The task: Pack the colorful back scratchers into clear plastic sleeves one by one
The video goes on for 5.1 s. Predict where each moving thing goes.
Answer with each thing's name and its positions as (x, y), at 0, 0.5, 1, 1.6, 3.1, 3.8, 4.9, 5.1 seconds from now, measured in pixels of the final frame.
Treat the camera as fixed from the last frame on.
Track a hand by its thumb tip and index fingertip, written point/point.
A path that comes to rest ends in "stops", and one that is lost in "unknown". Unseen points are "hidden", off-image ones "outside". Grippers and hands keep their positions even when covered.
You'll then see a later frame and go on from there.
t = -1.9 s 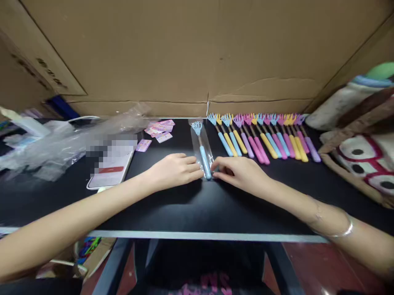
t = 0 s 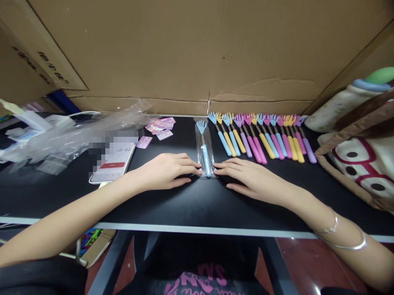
blue back scratcher in clear sleeve: (204, 148) (205, 148) (204, 147) (206, 147) (203, 147) (195, 142) (183, 137) (184, 136)
left hand: (190, 179)/(201, 174) (190, 180)/(201, 175) (191, 178)/(201, 174) (191, 178)/(202, 175) (190, 178)/(199, 174) (185, 164)/(188, 161) (184, 164)/(184, 164) (188, 177)/(186, 178)
right hand: (227, 184)/(215, 175) (229, 185)/(216, 174) (228, 185)/(216, 174) (229, 184)/(215, 175) (222, 170)/(216, 165) (196, 165)/(192, 150) (208, 170)/(201, 154) (219, 190)/(206, 175)

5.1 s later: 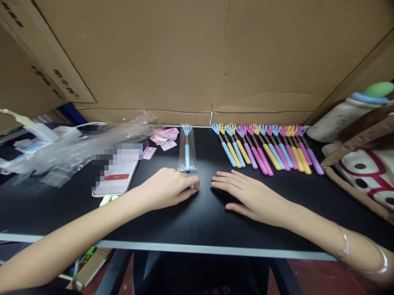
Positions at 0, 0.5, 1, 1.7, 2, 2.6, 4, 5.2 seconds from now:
blue back scratcher in clear sleeve: (187, 147) (187, 147) (187, 147) (187, 147) (187, 147) (187, 150) (171, 161) (240, 143)
bunch of colorful back scratchers: (263, 147) (263, 147) (263, 147) (263, 147) (263, 147) (261, 147) (212, 149) (212, 151)
purple back scratcher: (310, 150) (310, 150) (310, 150) (310, 150) (310, 150) (310, 156) (248, 151) (246, 150)
left hand: (192, 190)/(191, 190) (190, 197)/(195, 196) (193, 196)/(195, 195) (193, 195)/(195, 195) (194, 188)/(194, 191) (191, 145)/(184, 135) (170, 156)/(173, 153) (207, 149)/(209, 141)
right hand: (225, 205)/(211, 187) (226, 211)/(211, 195) (226, 210)/(212, 194) (225, 210)/(211, 194) (239, 182)/(228, 174) (285, 138)/(289, 134) (224, 143)/(225, 137) (235, 145)/(235, 144)

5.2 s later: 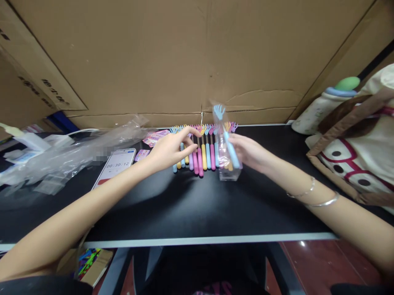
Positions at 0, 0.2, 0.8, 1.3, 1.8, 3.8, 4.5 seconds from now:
blue back scratcher in clear sleeve: (227, 139) (259, 126) (285, 144) (282, 146) (277, 145) stops
purple back scratcher: (235, 133) (235, 133) (235, 133) (235, 133) (234, 146) (229, 146) (229, 146)
clear plastic sleeve: hidden hidden hidden hidden hidden (94, 143) (199, 168)
left hand: (197, 146)/(198, 139) (182, 150)/(185, 154) (163, 158)/(167, 162) (167, 154)/(170, 148) (192, 157)/(188, 140) (109, 131)/(105, 132) (194, 164)/(200, 164)
right hand: (224, 141)/(223, 140) (259, 127)/(253, 131) (287, 144)/(286, 138) (268, 134)/(269, 126) (217, 145)/(218, 134) (237, 140)/(236, 139) (236, 138)/(234, 135)

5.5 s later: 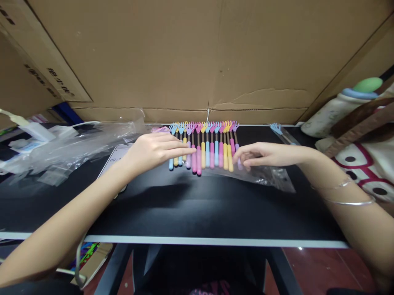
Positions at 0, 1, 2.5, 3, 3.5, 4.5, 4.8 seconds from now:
clear plastic sleeve: (237, 170) (197, 156) (195, 142) (196, 156) (195, 157) (188, 160) (187, 159)
left hand: (178, 150)/(194, 151) (187, 157)/(193, 155) (175, 140)/(175, 139) (179, 149)/(181, 146) (204, 162)/(206, 149) (215, 163)/(214, 146) (216, 161)/(215, 146)
right hand: (242, 165)/(234, 167) (215, 169)/(204, 155) (234, 154)/(237, 152) (233, 153)/(233, 147) (221, 155)/(221, 149) (223, 149)/(221, 148) (228, 148)/(222, 148)

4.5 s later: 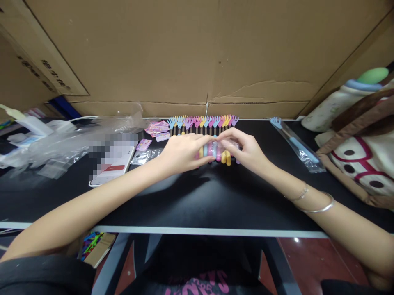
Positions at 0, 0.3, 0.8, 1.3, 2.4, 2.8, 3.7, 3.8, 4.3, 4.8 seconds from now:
purple back scratcher: (235, 122) (235, 122) (235, 122) (235, 122) (235, 122) (235, 122) (256, 137) (262, 132) (270, 125) (273, 112)
left hand: (213, 157)/(212, 140) (214, 154)/(213, 139) (217, 159)/(214, 142) (215, 159)/(217, 140) (215, 157)/(217, 140) (213, 155)/(216, 139) (208, 153)/(211, 135) (209, 153)/(212, 136) (208, 153)/(210, 137) (206, 150)/(208, 134)
right hand: (221, 142)/(218, 142) (226, 141)/(220, 141) (220, 146)/(221, 146) (216, 145)/(226, 139) (215, 144)/(220, 143) (226, 138)/(229, 133) (255, 140)/(254, 134) (263, 136)/(262, 131) (272, 128)/(270, 123) (276, 119)/(277, 114)

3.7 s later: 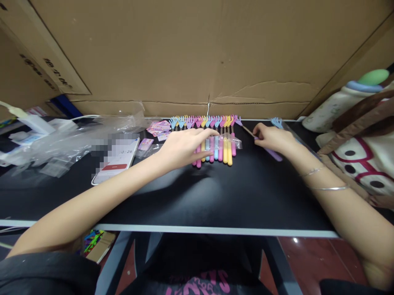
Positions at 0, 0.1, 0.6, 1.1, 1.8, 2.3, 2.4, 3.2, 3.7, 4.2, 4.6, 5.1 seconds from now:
purple back scratcher: (257, 138) (263, 133) (271, 126) (274, 112) (265, 140) (262, 140) (261, 140) (253, 143) (247, 145) (235, 145) (220, 149) (217, 146)
clear plastic sleeve: (188, 147) (187, 147) (187, 148) (186, 148) (183, 146) (183, 146) (183, 146) (183, 146) (182, 147) (178, 146) (169, 146) (167, 138)
left hand: (210, 152)/(213, 135) (211, 152)/(214, 136) (210, 153)/(212, 137) (208, 150)/(210, 134) (206, 149)/(209, 133) (205, 149)/(211, 132) (205, 148)/(212, 133) (206, 152)/(212, 136) (207, 154)/(214, 139) (208, 150)/(215, 138) (209, 152)/(217, 142) (199, 147)/(205, 132)
right hand: (256, 140)/(255, 135) (264, 136)/(263, 132) (273, 129)/(271, 123) (277, 119)/(278, 114) (272, 131)/(275, 135) unknown

